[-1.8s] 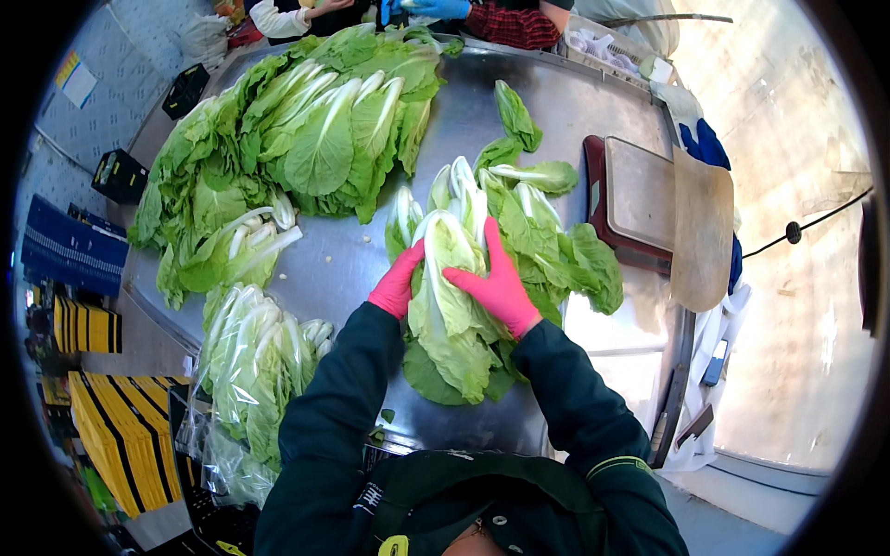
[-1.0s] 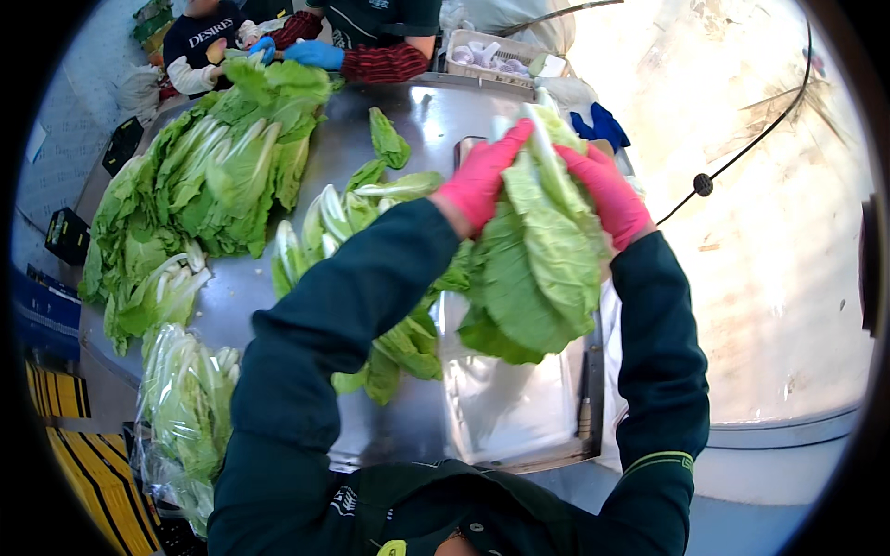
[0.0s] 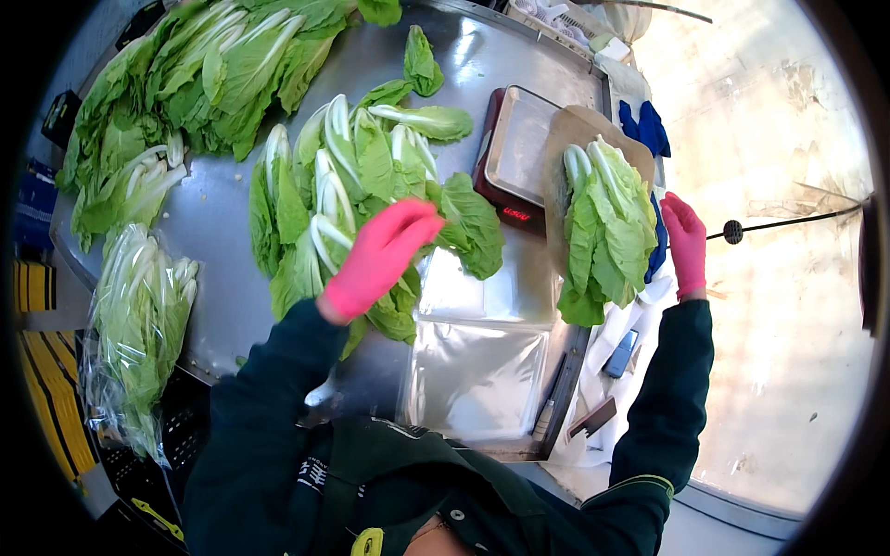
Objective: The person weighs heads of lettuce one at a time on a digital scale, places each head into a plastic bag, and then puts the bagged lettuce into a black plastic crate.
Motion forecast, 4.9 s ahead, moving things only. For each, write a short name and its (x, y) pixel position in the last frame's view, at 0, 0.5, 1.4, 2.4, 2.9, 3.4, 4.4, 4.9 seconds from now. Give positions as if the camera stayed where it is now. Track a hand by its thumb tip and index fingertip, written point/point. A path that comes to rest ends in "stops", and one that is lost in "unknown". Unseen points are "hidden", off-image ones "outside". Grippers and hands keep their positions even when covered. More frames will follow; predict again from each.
bunch of pale green lettuce: (605, 229) (605, 229) (605, 229) (605, 229) (601, 229) (518, 291) (518, 520) (505, 483)
pale lettuce head: (328, 250) (328, 250) (346, 300) (594, 203) (592, 209) (517, 250) hidden hidden
flexible brown sheet: (577, 160) (577, 160) (577, 160) (577, 160) (596, 149) (504, 193) (500, 504) (489, 471)
left hand: (432, 227)/(442, 214) (302, 277)/(298, 261) (297, 271)/(297, 252) (571, 211)/(562, 184) (558, 169)/(553, 188) (511, 263)/(501, 242) (452, 410)/(454, 402) (484, 413)/(490, 408)
right hand: (662, 209)/(663, 195) (415, 275)/(419, 244) (415, 264)/(426, 225) (606, 203)/(624, 181) (641, 193)/(619, 189) (520, 303)/(555, 237) outside/(541, 517) (489, 513)/(522, 473)

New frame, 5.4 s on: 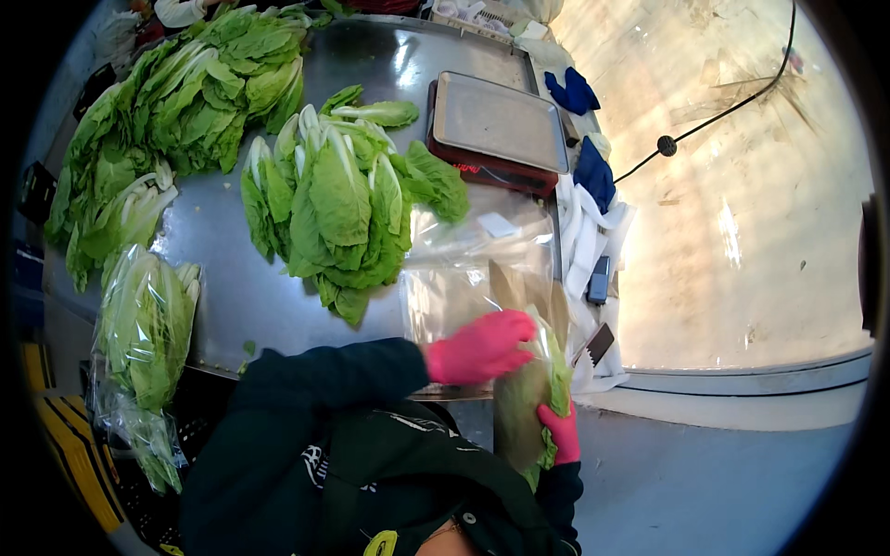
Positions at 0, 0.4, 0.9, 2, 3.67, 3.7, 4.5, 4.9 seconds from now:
bunch of pale green lettuce: (545, 389) (530, 394) (531, 385) (488, 356) (375, 146) (331, 138) (90, 300) (90, 300)
flexible brown sheet: (520, 382) (511, 377) (514, 353) (475, 342) (319, 323) (254, 273) (259, 29) (540, 114)
clear plastic bag: (480, 306) (478, 313) (487, 314) (479, 334) (420, 158) (380, 155) (89, 309) (89, 309)
left hand: (523, 352)/(523, 340) (504, 341)/(503, 349) (497, 338)/(489, 352) (446, 394)/(459, 385) (456, 311)/(497, 278) (426, 298)/(472, 264) (119, 320)/(132, 291) (249, 204)/(258, 200)
right hand: (538, 410)/(552, 380) (535, 408)/(538, 386) (542, 381)/(539, 363) (499, 417)/(525, 376) outside outside (407, 88)/(398, 57) (543, 174)/(531, 153)

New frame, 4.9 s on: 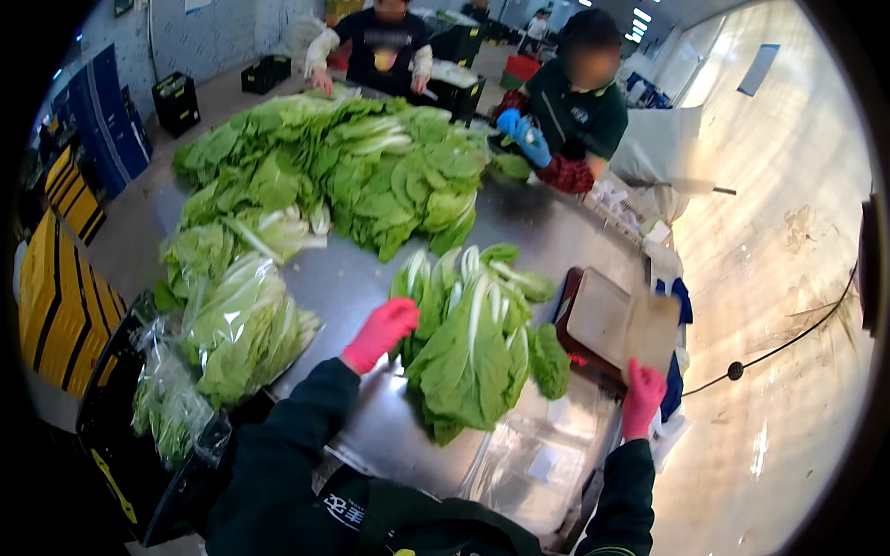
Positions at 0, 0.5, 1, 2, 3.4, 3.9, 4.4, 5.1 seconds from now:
flexible brown sheet: (651, 334) (627, 349) (627, 349) (627, 349) (627, 347) (642, 316) stops
bunch of broad-leaved lettuce: (469, 361) (475, 369) (478, 381) (470, 386) (653, 415) (618, 369) (625, 354) (625, 354)
small lettuce head: hidden hidden hidden hidden hidden (508, 358) (513, 384) (679, 351)
left hand: (410, 313)/(414, 311) (471, 318)/(456, 313) (467, 330)/(462, 324) (509, 323)/(486, 310) (602, 338)/(596, 330) (585, 372)/(581, 346) (520, 357)/(524, 333) (558, 411)/(568, 405)
right hand: (634, 384)/(634, 365) (505, 339)/(527, 320) (486, 348)/(513, 318) (502, 338)/(501, 332) (686, 356)/(669, 350) (632, 333)/(647, 323) (598, 412)/(612, 379) (684, 363)/(694, 325)

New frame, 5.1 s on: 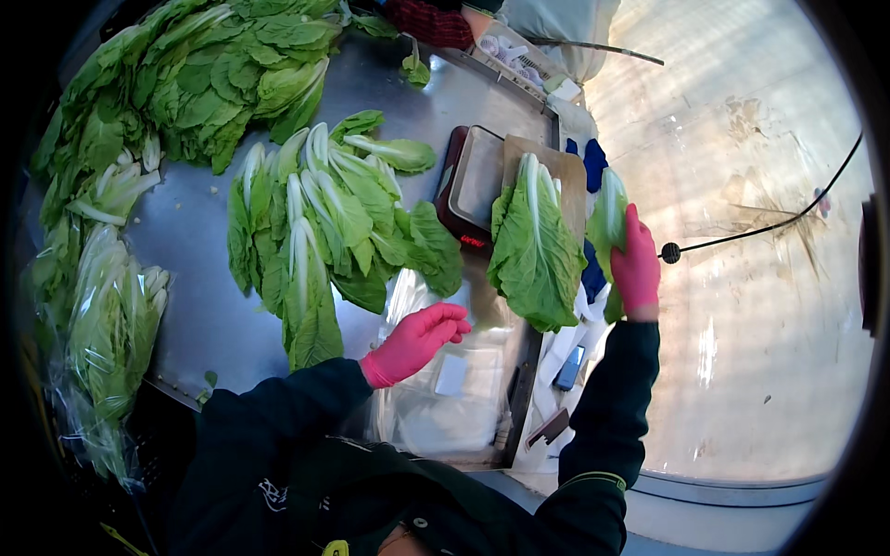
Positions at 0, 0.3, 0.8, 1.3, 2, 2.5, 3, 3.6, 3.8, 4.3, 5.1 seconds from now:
flexible brown sheet: (553, 188) (553, 188) (547, 185) (530, 217) (539, 418) (487, 504) (466, 496) (468, 484) (476, 454) (460, 431) (468, 418)
bunch of broad-leaved lettuce: (535, 250) (535, 250) (534, 247) (532, 273) (528, 463) (498, 533) (482, 526) (485, 515) (487, 509) (473, 483) (476, 471)
small lettuce head: (608, 236) (575, 247) (583, 249) (545, 248) hidden hidden hidden hidden hidden hidden hidden
clear plastic bag: (445, 396) (445, 396) (445, 396) (445, 396) (445, 396) (433, 388) (436, 386) (458, 406) (456, 403) (461, 377) (480, 347)
left hand: (451, 325)/(465, 313) (423, 289)/(434, 280) (486, 188)/(486, 180) (518, 249)/(512, 236) (484, 408)/(477, 397) (439, 400)/(441, 395) (436, 404)/(433, 398) (483, 456)/(497, 453) (494, 476)/(511, 473) (467, 366)/(478, 359) (466, 343)/(464, 337)
right hand: (615, 251)/(627, 205) (571, 242)/(581, 215) (606, 226)/(579, 228) (533, 264)/(562, 228) (535, 453)/(563, 414) (479, 550)/(520, 506) (465, 538)/(495, 495) (465, 516)/(498, 470) (468, 503)/(497, 462) (475, 446)/(500, 402) (473, 442)/(503, 404)

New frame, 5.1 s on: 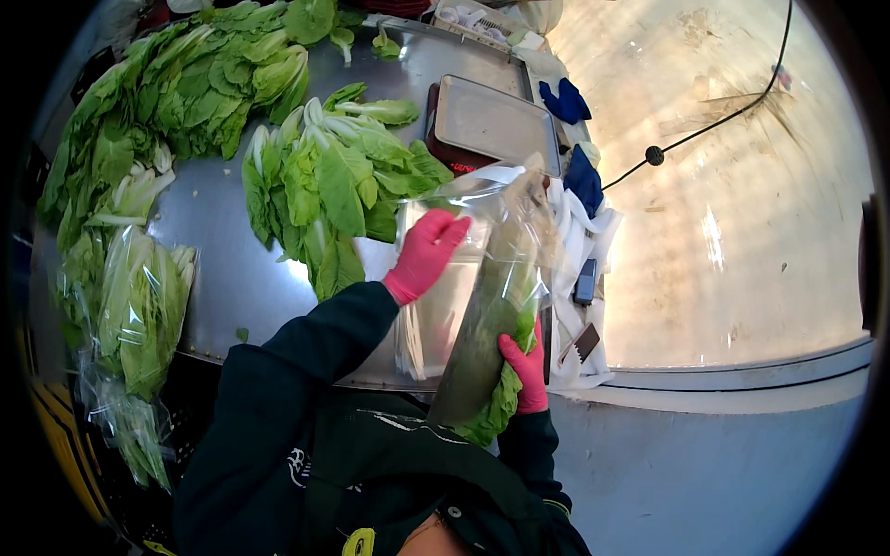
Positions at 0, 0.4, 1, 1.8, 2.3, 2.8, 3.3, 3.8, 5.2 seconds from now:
flexible brown sheet: (489, 306) (467, 296) (474, 251) (478, 270) (521, 277) (496, 295) (487, 299) (368, 10) (545, 137)
bunch of broad-leaved lettuce: (503, 341) (483, 324) (445, 320) (454, 328) (554, 311) (511, 269) (459, 288) (192, 111) (97, 229)
clear plastic bag: (487, 236) (476, 239) (455, 257) (463, 269) (521, 278) (487, 289) (462, 291) (207, 117) (85, 243)
left hand: (473, 235)/(471, 236) (472, 275)/(480, 271) (422, 258)/(454, 277) (420, 312)/(423, 327) (476, 342)/(485, 351) (441, 310)/(466, 334) (459, 386)/(460, 383) (246, 219)/(277, 189) (329, 154)/(313, 160)
right hand: (502, 339)/(523, 302) (479, 313)/(514, 274) (518, 275)/(534, 272) (478, 344)/(482, 316) (626, 305)/(630, 271) (628, 257)/(625, 216) (580, 358)/(571, 341) (431, 262)/(391, 126) (388, 148)/(405, 120)

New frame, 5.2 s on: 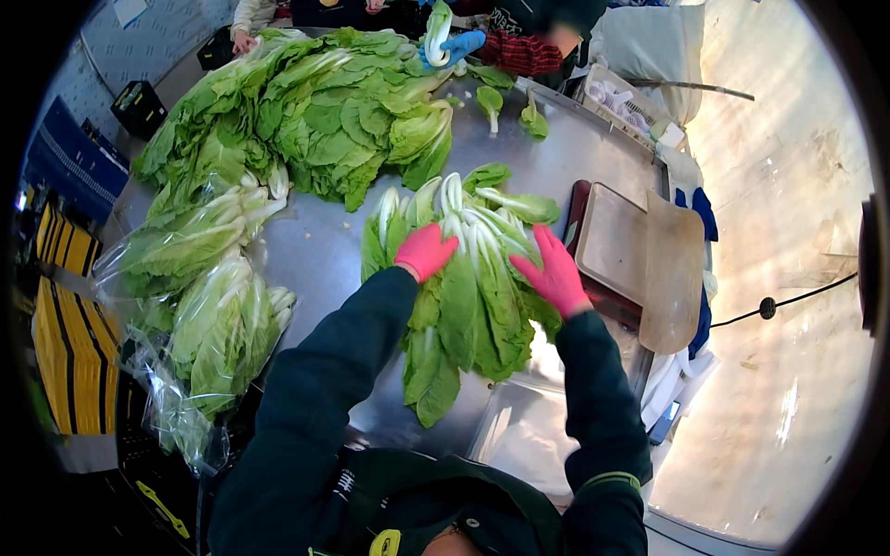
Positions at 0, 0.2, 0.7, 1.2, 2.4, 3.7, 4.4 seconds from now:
bunch of white-stemmed lettuce: (452, 327) (452, 327) (450, 331) (460, 331) (431, 337) (432, 375) (702, 298)
left hand: (458, 242)/(439, 240) (461, 260)/(445, 257) (434, 283)/(435, 267) (443, 316)/(435, 308) (413, 300)/(423, 292) (430, 389)/(412, 349) (715, 269)/(693, 244)
right hand: (521, 260)/(544, 229) (491, 240)/(518, 219) (474, 284)/(504, 235) (505, 300)/(514, 248) (434, 324)/(455, 281) (439, 379)/(464, 326) (721, 261)/(718, 246)

